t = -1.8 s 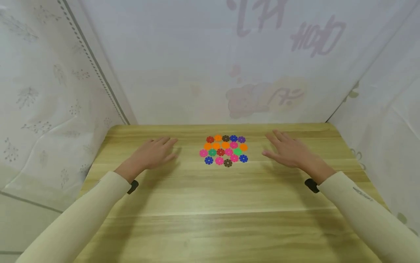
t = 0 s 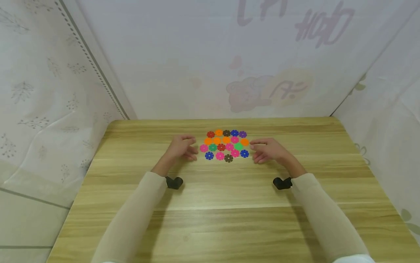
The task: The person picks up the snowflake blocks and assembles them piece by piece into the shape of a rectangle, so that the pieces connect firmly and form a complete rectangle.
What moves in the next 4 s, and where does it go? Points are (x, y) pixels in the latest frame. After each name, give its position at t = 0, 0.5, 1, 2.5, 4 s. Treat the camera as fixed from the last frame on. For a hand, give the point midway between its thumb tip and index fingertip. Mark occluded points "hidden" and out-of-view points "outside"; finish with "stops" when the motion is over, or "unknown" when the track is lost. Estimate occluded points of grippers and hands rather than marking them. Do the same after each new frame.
pink snowflake block: (203, 148) (203, 148) (204, 148) (201, 149) (213, 142)
blue snowflake block: (244, 153) (244, 153) (244, 154) (248, 153) (237, 141)
left hand: (190, 139) (196, 142) (198, 146) (197, 151) (212, 145)
right hand: (247, 146) (243, 150) (240, 151) (245, 155) (233, 144)

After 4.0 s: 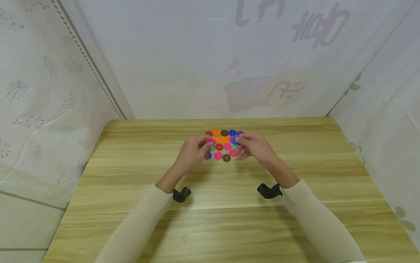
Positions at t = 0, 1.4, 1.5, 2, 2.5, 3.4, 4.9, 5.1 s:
pink snowflake block: (211, 142) (219, 144) (219, 144) (218, 139) (209, 141) (201, 141) (203, 143) (203, 145)
blue snowflake block: (235, 140) (225, 144) (225, 144) (225, 139) (216, 140) (209, 141) (209, 143) (210, 144)
left hand: (210, 144) (214, 149) (214, 149) (214, 145) (206, 145) (199, 146) stops
right hand: (232, 143) (219, 146) (220, 146) (223, 140) (225, 144) (222, 155) (225, 161) (226, 161)

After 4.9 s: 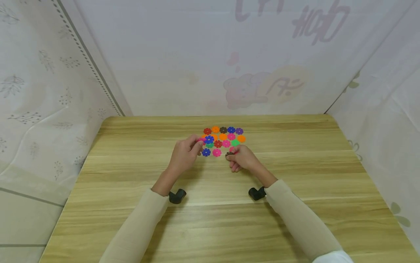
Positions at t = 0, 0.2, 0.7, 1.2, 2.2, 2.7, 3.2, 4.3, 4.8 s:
pink snowflake block: (202, 140) (203, 142) (203, 144) (202, 145) (205, 147) (207, 148) (203, 143) stops
brown snowflake block: (229, 156) (230, 155) (229, 149) (226, 145) (219, 144) (220, 145) (218, 145) stops
right hand: (224, 158) (225, 158) (225, 151) (221, 147) (214, 146) stops

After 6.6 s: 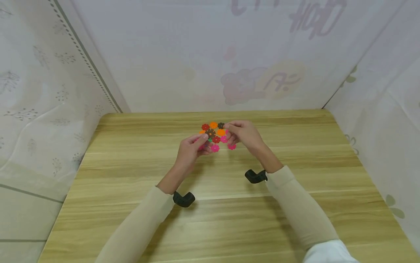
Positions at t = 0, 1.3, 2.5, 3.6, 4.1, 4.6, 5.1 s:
orange snowflake block: hidden (238, 134) (244, 135) (236, 130) (223, 133) (220, 135) (219, 135)
right hand: (219, 127) (235, 130) (238, 136) (231, 132) (220, 136) (217, 137) (217, 139)

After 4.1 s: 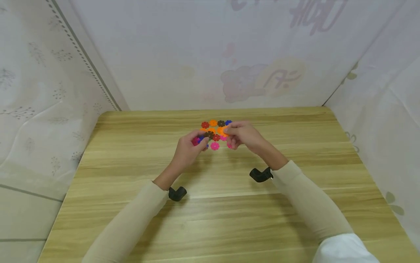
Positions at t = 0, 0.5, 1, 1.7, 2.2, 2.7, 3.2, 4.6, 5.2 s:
pink snowflake block: (196, 141) (198, 140) (198, 140) hidden hidden hidden hidden (196, 149) (198, 151)
blue snowflake block: (201, 139) (204, 139) (204, 137) (205, 137) (208, 141) (206, 144) (206, 147) stops
orange snowflake block: (223, 131) (220, 133) (219, 134) (218, 134) (219, 134) (217, 135) (217, 137) (211, 135) (214, 137)
right hand: (220, 134) (217, 135) (217, 137) (216, 137) (217, 137) (215, 138) (215, 138) (230, 133) (228, 137)

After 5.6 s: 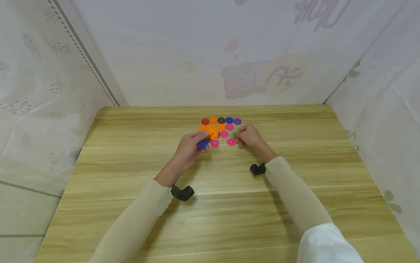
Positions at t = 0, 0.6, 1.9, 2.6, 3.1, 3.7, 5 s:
orange snowflake block: (214, 134) (214, 134) (216, 133) (217, 133) (217, 135) (218, 137) (204, 126)
light green snowflake block: (233, 134) (234, 128) (224, 129) (224, 130) (223, 133) (224, 136) (206, 119)
left hand: (205, 134) (206, 135) (208, 132) (211, 135) (211, 137) (213, 139) (197, 128)
right hand: (230, 136) (231, 130) (221, 131) (222, 132) (221, 134) (222, 136) (223, 124)

